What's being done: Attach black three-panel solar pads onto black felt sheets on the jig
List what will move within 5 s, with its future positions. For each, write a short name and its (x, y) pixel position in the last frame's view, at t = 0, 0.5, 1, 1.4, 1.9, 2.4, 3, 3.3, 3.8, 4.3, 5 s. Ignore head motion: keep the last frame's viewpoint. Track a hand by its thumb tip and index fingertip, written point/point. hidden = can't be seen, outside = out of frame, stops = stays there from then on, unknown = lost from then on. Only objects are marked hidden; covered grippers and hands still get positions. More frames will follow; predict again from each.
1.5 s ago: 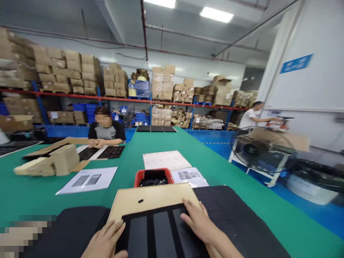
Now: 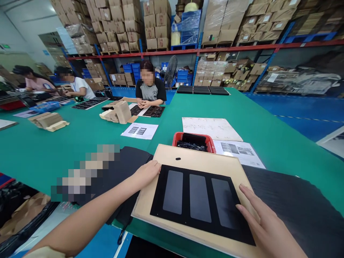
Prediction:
black three-panel solar pad with felt backing: (199, 199) (198, 208) (197, 203) (203, 205) (205, 204) (202, 203) (200, 202) (204, 203) (204, 204) (203, 207) (202, 207)
small black oval piece: (178, 158) (178, 158) (178, 158) (178, 158) (178, 158) (178, 158) (175, 169) (184, 171) (194, 174) (186, 185) (186, 185)
left hand: (158, 169)/(159, 174) (167, 225)/(171, 203) (156, 225)/(181, 208) (170, 174)/(172, 157) (185, 206)/(176, 175) (186, 205)/(175, 176) (172, 174)/(173, 171) (179, 171)/(180, 180) (170, 187)/(183, 182) (168, 197)/(183, 189) (168, 196)/(182, 188)
right hand: (239, 206)/(237, 188) (233, 221)/(225, 201) (241, 240)/(230, 207) (252, 189)/(250, 185) (223, 193)/(231, 178) (183, 159)/(180, 158) (180, 169)/(179, 170) (186, 171)/(188, 169) (196, 173)/(197, 177) (188, 183)/(191, 188) (189, 184)/(191, 189)

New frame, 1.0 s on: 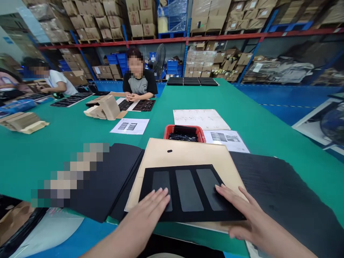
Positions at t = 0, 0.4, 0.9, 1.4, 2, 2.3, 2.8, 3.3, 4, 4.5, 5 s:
black three-panel solar pad with felt backing: (188, 191) (193, 192) (196, 191) (192, 190) (191, 190) (194, 190) (195, 191) (194, 194) stops
small black oval piece: (170, 150) (170, 150) (170, 150) (169, 151) (166, 161) (174, 163) (184, 165) (177, 176) stops
left hand: (149, 217)/(172, 198) (159, 167)/(160, 150) (177, 195)/(167, 167) (177, 195)/(167, 169) (162, 166)/(164, 164) (169, 163)/(171, 171) (162, 180)/(175, 173) (161, 189)/(175, 180) (160, 188)/(173, 179) (160, 187)/(174, 178) (161, 185)/(176, 176)
right hand: (227, 218)/(217, 190) (236, 173)/(235, 169) (212, 179)/(219, 164) (174, 151)/(171, 151) (171, 161)/(170, 162) (176, 162)/(178, 161) (187, 164)/(187, 167) (179, 174)/(182, 178) stops

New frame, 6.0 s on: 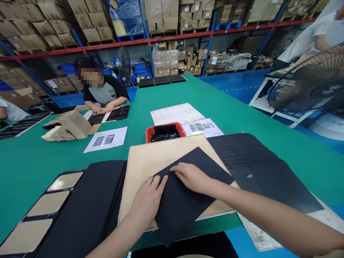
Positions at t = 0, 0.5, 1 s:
black three-panel solar pad with felt backing: (187, 191) (179, 169) (178, 166)
left hand: (153, 191)/(166, 177) (164, 189)/(157, 164) (162, 204)/(158, 164)
right hand: (178, 174)/(170, 173) (169, 185)/(165, 170) (222, 171)/(219, 159)

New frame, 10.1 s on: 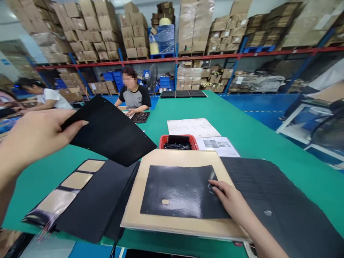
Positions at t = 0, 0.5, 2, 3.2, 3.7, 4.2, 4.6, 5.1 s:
black three-panel solar pad: (112, 131) (161, 142) (186, 187) (186, 188) (187, 188) (186, 190) stops
left hand: (87, 120)/(72, 126) (130, 135)/(126, 132) (164, 184)/(161, 182) unknown
right hand: (214, 186)/(207, 182) (197, 183)/(196, 165) (218, 193)/(230, 205) (227, 196)/(231, 201) (226, 197)/(229, 201) (225, 198)/(229, 205) (224, 198)/(230, 204) (199, 180)/(202, 181)

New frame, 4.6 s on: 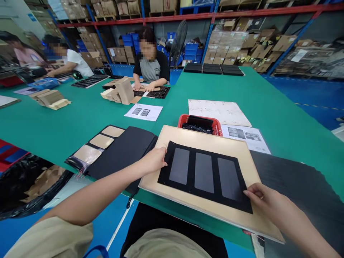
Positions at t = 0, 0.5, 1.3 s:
left hand: (165, 165)/(167, 155) (164, 148)/(165, 149) (163, 147)/(165, 149)
right hand: (245, 190)/(250, 197) (225, 168)/(226, 169) (173, 154)/(168, 150)

